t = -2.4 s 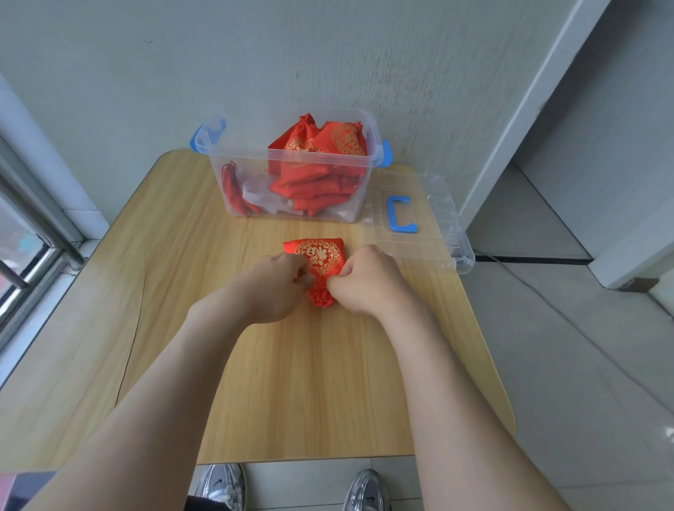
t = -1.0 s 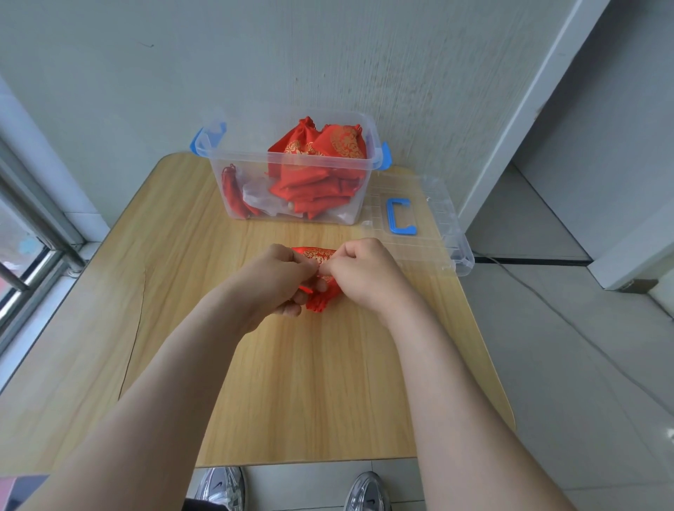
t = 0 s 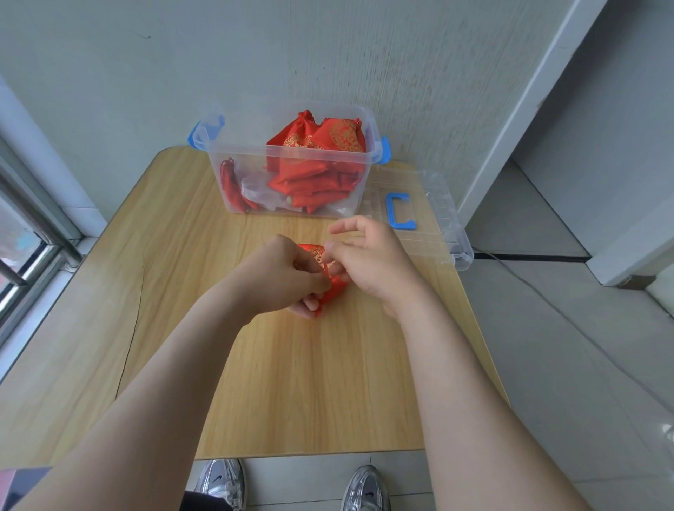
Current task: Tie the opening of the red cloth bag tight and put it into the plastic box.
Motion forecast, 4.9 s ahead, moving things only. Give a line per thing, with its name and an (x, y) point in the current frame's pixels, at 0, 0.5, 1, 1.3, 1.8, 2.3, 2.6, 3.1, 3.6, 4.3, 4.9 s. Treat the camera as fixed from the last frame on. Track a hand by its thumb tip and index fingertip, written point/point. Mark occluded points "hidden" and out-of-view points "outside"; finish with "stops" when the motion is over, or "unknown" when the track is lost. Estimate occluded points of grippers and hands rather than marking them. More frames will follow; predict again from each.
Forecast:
red cloth drawstring bag with gold pattern: (324, 270) (312, 258) (312, 249) (316, 240) (324, 232) (315, 247) (310, 253) (312, 258) (310, 256) (309, 258) (322, 247)
left hand: (319, 284)/(316, 295) (311, 274)/(312, 283) (308, 278)/(308, 262) (308, 259)/(312, 243) (323, 253)/(323, 244) (304, 237)/(303, 264) (282, 217)/(292, 240) (316, 211)/(304, 253) (301, 226)/(295, 251) (273, 239)/(274, 238) (255, 217)/(268, 231)
right hand: (330, 248)/(327, 235) (315, 285)/(310, 271) (323, 267)/(312, 269) (326, 256)/(315, 254) (320, 251)/(321, 246) (313, 255)/(313, 251) (316, 255)/(316, 252) (309, 263)/(310, 258) (313, 266)/(312, 259) (321, 276)/(321, 283) (333, 252)/(340, 235)

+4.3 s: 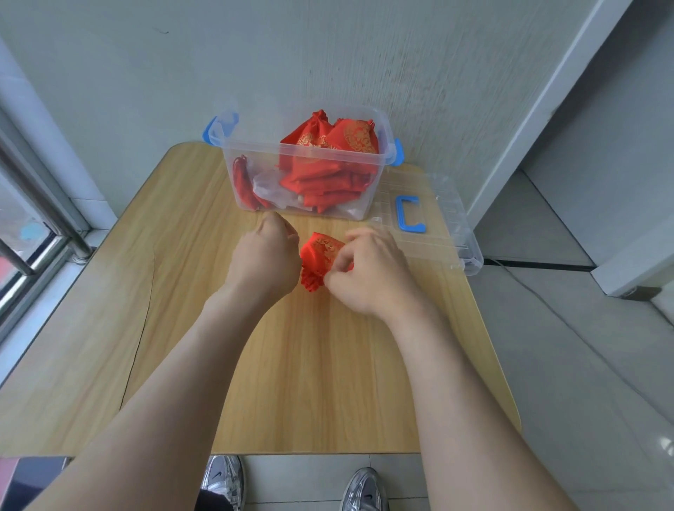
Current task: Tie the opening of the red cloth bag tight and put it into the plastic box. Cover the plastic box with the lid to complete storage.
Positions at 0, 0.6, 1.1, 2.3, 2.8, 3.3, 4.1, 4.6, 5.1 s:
red cloth drawstring bag with gold pattern: (320, 257) (320, 241) (160, 21) (227, 253) stops
clear plastic lid with blue handle: (423, 218) (423, 218) (423, 218) (426, 227) (451, 149) (388, 88) (329, 140) (323, 190) (317, 198)
clear plastic box with blue latches: (303, 164) (303, 164) (303, 164) (303, 164) (303, 164) (308, 180) (310, 239) stops
left hand: (285, 237)/(286, 237) (268, 215)/(280, 229) (283, 249)/(292, 249) (302, 252)/(310, 241) (311, 208)/(321, 141) (325, 176)/(327, 162) (235, 204)/(231, 242) (213, 171)/(172, 160) (223, 187)/(185, 199)
right hand: (332, 276)/(332, 283) (344, 253)/(352, 236) (306, 131)/(319, 115) (383, 252)/(387, 247) (425, 186)/(438, 187) (408, 167)/(418, 149) (416, 213)/(408, 187) (415, 250)/(407, 227) (413, 224)/(417, 199)

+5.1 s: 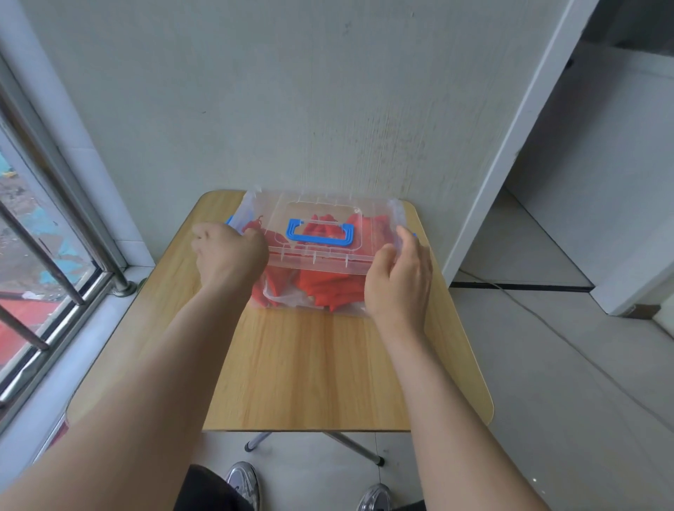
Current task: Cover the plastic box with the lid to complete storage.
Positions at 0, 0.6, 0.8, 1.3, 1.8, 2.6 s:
clear plastic lid with blue handle: (320, 231) (320, 229) (320, 229) (319, 228) (318, 224) (311, 179)
clear plastic box with blue latches: (318, 264) (321, 263) (319, 263) (319, 262) (317, 257) (315, 205)
left hand: (251, 226)/(222, 235) (248, 229)/(215, 228) (249, 228)/(226, 244) (249, 228)/(225, 220) (237, 230)/(223, 220) (293, 265)/(301, 268)
right hand: (391, 247)/(395, 229) (392, 250)/(412, 254) (396, 248)/(411, 233) (403, 246)/(417, 229) (338, 264)/(323, 248) (333, 238)/(319, 220)

